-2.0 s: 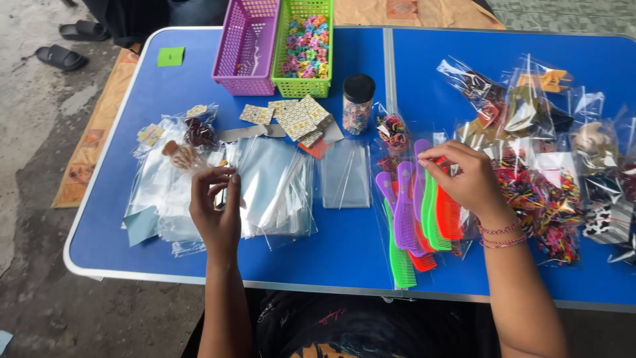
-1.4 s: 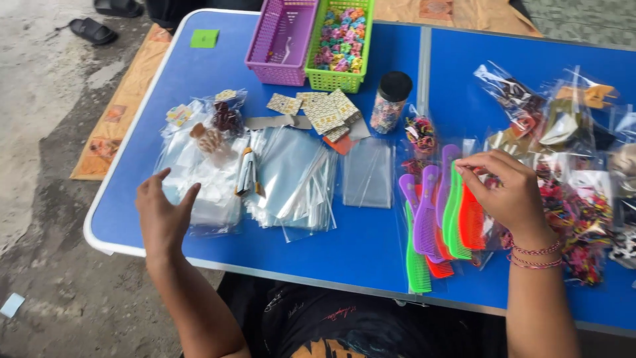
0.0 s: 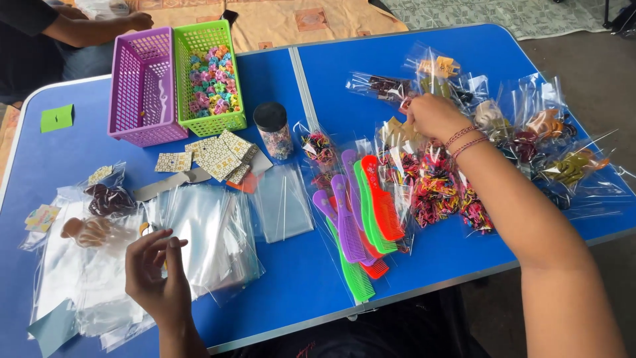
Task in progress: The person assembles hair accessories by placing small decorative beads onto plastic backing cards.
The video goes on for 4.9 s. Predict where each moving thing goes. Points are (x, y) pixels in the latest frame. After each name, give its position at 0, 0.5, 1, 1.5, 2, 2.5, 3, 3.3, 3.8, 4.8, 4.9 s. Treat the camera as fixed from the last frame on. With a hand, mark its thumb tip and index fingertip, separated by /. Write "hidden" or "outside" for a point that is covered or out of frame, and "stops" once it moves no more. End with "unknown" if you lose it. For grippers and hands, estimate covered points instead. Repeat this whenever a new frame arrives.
stack of gold backing cards: (399, 132) (399, 132) (399, 132) (400, 134) (394, 133) (394, 135) (402, 128) (400, 130) (404, 129) (427, 69) (423, 75)
left hand: (171, 239)/(165, 235) (168, 240)/(162, 238) (238, 242)/(238, 235) (381, 286)/(368, 232) (385, 275)/(375, 225) (384, 275)/(375, 225) (387, 273)/(376, 223) (388, 272)/(377, 223) (388, 271)/(378, 222) (410, 258)/(401, 208) (414, 254)/(404, 204)
right hand: (423, 117)/(409, 129) (432, 124)/(404, 121) (418, 130)/(407, 124) (416, 136)/(404, 122) (404, 148)/(397, 123) (398, 153)/(394, 133) (413, 139)/(403, 113) (409, 145)/(403, 115) (413, 142)/(402, 111) (429, 80)/(440, 57) (423, 86)/(434, 58)

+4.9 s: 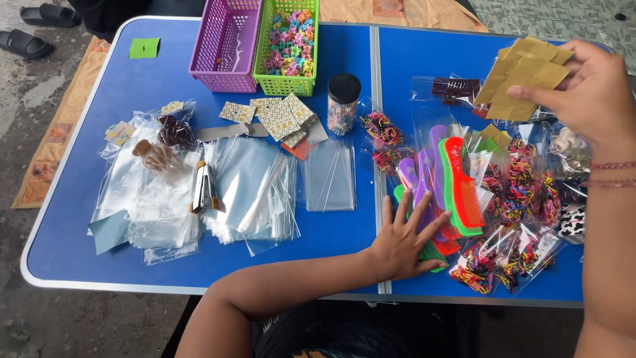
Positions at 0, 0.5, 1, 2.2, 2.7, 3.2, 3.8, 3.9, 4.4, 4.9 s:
stack of gold backing cards: (523, 78) (357, 211) (338, 228) stops
clear plastic jar of beads: (342, 111) (342, 111) (342, 111) (329, 191) (318, 227) (325, 180) (316, 164) (314, 163) stops
black jar lid: (344, 87) (344, 87) (344, 87) (349, 175) (360, 219) (379, 179) (380, 185) (379, 184) (374, 177) (373, 175)
left hand: (446, 264)/(451, 211) (339, 241)/(331, 245) (325, 194)/(329, 182) (340, 222)/(347, 165) (319, 243)/(339, 228) (328, 219)/(338, 175) (311, 183)/(316, 146) (305, 179)/(315, 146) (294, 177)/(315, 148) (287, 175)/(309, 147)
right hand: (512, 92)/(533, 63) (364, 217)/(358, 177) (366, 135)/(365, 115) (338, 199)/(331, 153) (367, 237)/(344, 220) (375, 198)/(366, 165) (373, 202)/(367, 174) (373, 203)/(365, 175) (371, 193)/(359, 175) (372, 188)/(363, 174)

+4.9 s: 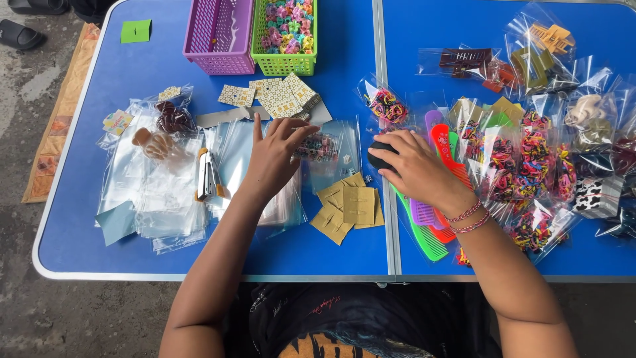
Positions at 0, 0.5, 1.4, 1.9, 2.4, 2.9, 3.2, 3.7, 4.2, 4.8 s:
clear plastic jar of beads: (316, 147) (314, 146) (316, 142) (330, 91) (339, 72) (340, 79) stops
gold backing card: hidden hidden hidden hidden hidden hidden hidden hidden (357, 200) (334, 156)
small blue bead clip: hidden hidden hidden hidden hidden hidden hidden hidden (367, 171) (378, 149)
left hand: (293, 158)/(315, 129) (293, 158)/(314, 128) (307, 162)/(316, 124) (350, 118)/(326, 78) (355, 95)/(338, 61) (343, 181)/(343, 170) (354, 205)/(350, 189) (359, 213)/(363, 193) (369, 218)/(366, 194) (335, 157)/(333, 154)
right hand: (381, 169)/(371, 155) (379, 170)/(370, 156) (380, 170)/(370, 156) (378, 166)/(369, 156) (372, 175)/(364, 163) (367, 176)/(370, 174) (372, 186)/(371, 182) (371, 183)/(368, 182) (371, 169)/(365, 167) (380, 153)/(379, 146)

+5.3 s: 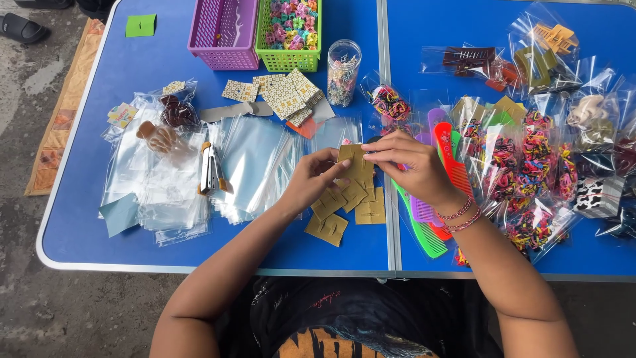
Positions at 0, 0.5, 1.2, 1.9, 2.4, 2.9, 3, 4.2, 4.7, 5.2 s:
small blue bead clip: (373, 154) (366, 164) (365, 165) (368, 158) (368, 154) (365, 154) (366, 153) hidden (363, 157) (356, 151)
left hand: (352, 164)/(353, 162) (362, 180)/(363, 157) (369, 169)/(361, 149) (362, 164)/(354, 145) (364, 168)/(360, 149) (363, 168)/(357, 146) (364, 168)/(358, 147) (366, 171)/(364, 153) (363, 166)/(363, 151) (357, 158)/(353, 145)
right hand: (372, 157)/(364, 158) (371, 165)/(363, 163) (370, 173)/(365, 162) (371, 163)/(371, 160) (372, 157)/(371, 154) (371, 158)/(369, 161) (371, 158)/(369, 162) (368, 164)/(363, 161) (364, 164)/(364, 150) (368, 156)/(366, 151)

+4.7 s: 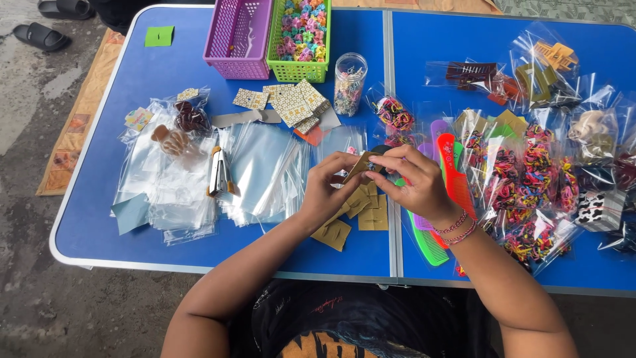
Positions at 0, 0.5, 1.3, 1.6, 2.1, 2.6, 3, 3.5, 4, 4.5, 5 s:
gold backing card: (359, 166) (360, 161) (327, 132) (331, 131) (359, 154) (366, 153) (363, 153) (365, 152) (361, 151) (365, 152) (368, 152)
small blue bead clip: (369, 165) (362, 159) (327, 126) (331, 126) (364, 149) (371, 150) (368, 149) (368, 147) (365, 147) (368, 150) (371, 151)
small pink bead clip: hidden hidden hidden hidden (365, 165) (372, 163) (372, 161) (375, 157) (369, 159) (364, 163) (364, 163)
left hand: (368, 174)/(368, 159) (362, 166)/(359, 154) (318, 137)/(328, 128) (324, 139)/(333, 132) (354, 158)/(351, 148) (361, 166)/(360, 158) (358, 164)/(357, 153) (360, 169)/(361, 150) (357, 164)/(355, 149) (358, 165)/(355, 151) (362, 168)/(358, 151)
right hand: (369, 172)/(370, 158) (373, 164)/(372, 159) (384, 187)/(378, 181) (378, 180)/(374, 175) (369, 174)/(363, 165) (374, 171)/(371, 160) (373, 170)/(369, 160) (376, 165)/(371, 156) (374, 166)/(367, 158) (371, 170)/(365, 165) (373, 167)/(365, 164)

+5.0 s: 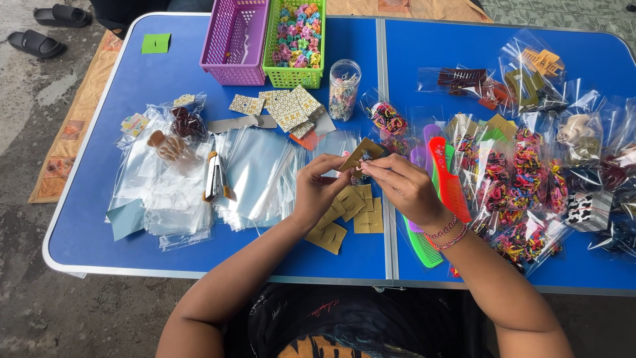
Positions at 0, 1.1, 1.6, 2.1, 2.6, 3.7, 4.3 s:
right hand: (368, 171)/(360, 168) (365, 175)/(358, 171) (365, 176)/(359, 170) (363, 173)/(359, 168) (381, 160)/(386, 155) (365, 172)/(361, 168) (365, 170)/(367, 166)

